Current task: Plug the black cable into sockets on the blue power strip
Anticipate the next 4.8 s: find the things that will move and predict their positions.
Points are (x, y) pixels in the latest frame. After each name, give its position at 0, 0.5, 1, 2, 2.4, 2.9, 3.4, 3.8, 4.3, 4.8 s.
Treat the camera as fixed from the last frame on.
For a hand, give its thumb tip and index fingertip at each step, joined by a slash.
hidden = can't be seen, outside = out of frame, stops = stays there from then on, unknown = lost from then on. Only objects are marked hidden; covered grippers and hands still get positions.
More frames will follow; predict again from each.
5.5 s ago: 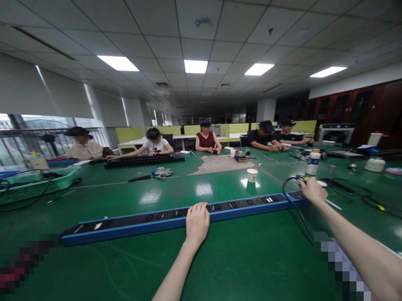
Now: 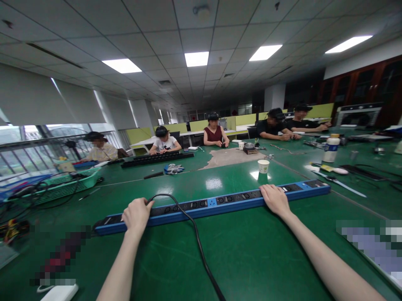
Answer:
black power cable with plug: (192, 222) (188, 224) (190, 224) (202, 220) (203, 219) (228, 219) (200, 262) (196, 268) (206, 283) (207, 270)
left hand: (154, 201)/(147, 204) (150, 204)/(147, 205) (151, 204)/(147, 206) (162, 203)/(155, 205) (160, 200)/(154, 202) (177, 197)/(178, 192) (181, 198)/(182, 200) (183, 202)/(182, 199) (187, 206)/(189, 206) (188, 196)/(186, 194)

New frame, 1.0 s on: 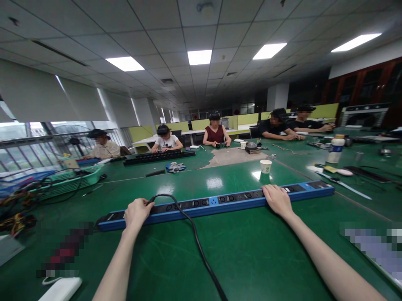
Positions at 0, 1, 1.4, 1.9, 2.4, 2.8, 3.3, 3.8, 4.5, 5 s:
black power cable with plug: (192, 222) (204, 219) (205, 218) (230, 219) (201, 260) (198, 266) (207, 281) (209, 268) (234, 275) (241, 286)
left hand: (154, 202)/(149, 203) (164, 201)/(157, 203) (163, 198)/(156, 200) (179, 195)/(181, 190) (183, 196)/(184, 198) (185, 200)/(184, 198) (189, 205)/(191, 205) (190, 195)/(188, 192) (215, 200)/(214, 201) (218, 203)/(220, 203)

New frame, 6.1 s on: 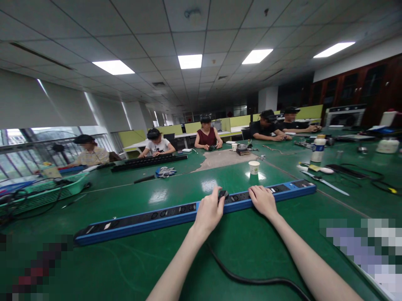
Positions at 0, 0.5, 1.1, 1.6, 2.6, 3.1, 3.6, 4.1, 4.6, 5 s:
black power cable with plug: (235, 277) (235, 281) (236, 280) (248, 270) (250, 262) (242, 257) (244, 252) (247, 228) (249, 220) (247, 218)
left hand: (222, 196)/(221, 188) (229, 200)/(230, 197) (229, 201)/(226, 192) (231, 188)/(227, 177) (242, 189)/(238, 179) (221, 200)/(220, 197) (219, 201)/(220, 197) (215, 203)/(218, 196) stops
right hand: (251, 191)/(250, 192) (252, 191)/(250, 192) (252, 191)/(250, 192) (252, 191)/(250, 192) (241, 176)/(243, 172) (245, 191)/(245, 187) (250, 194)/(243, 190) (242, 187)/(248, 190) (239, 187)/(245, 185) (238, 188)/(241, 185)

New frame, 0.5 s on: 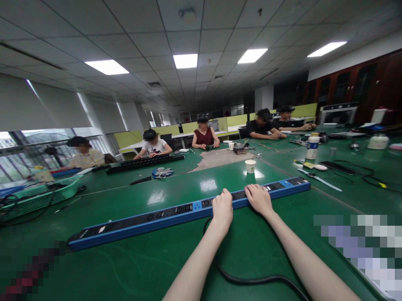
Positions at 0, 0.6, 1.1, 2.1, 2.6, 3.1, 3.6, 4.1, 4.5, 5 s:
black power cable with plug: (231, 279) (232, 279) (243, 268) (245, 260) (238, 255) (240, 251) (243, 227) (245, 218) stops
left hand: (225, 200)/(226, 196) (225, 201)/(222, 192) (227, 188)/(223, 177) (237, 188)/(233, 178) (217, 200)/(217, 196) (215, 200)/(216, 196) (211, 203)/(214, 195) stops
right hand: (248, 190)/(246, 191) (248, 189)/(246, 191) (248, 189)/(246, 191) (237, 175)/(238, 171) (241, 190)/(241, 186) (246, 193)/(239, 189) (238, 186)/(244, 188) (235, 186)/(241, 184) (234, 187)/(237, 184) (235, 187)/(238, 185)

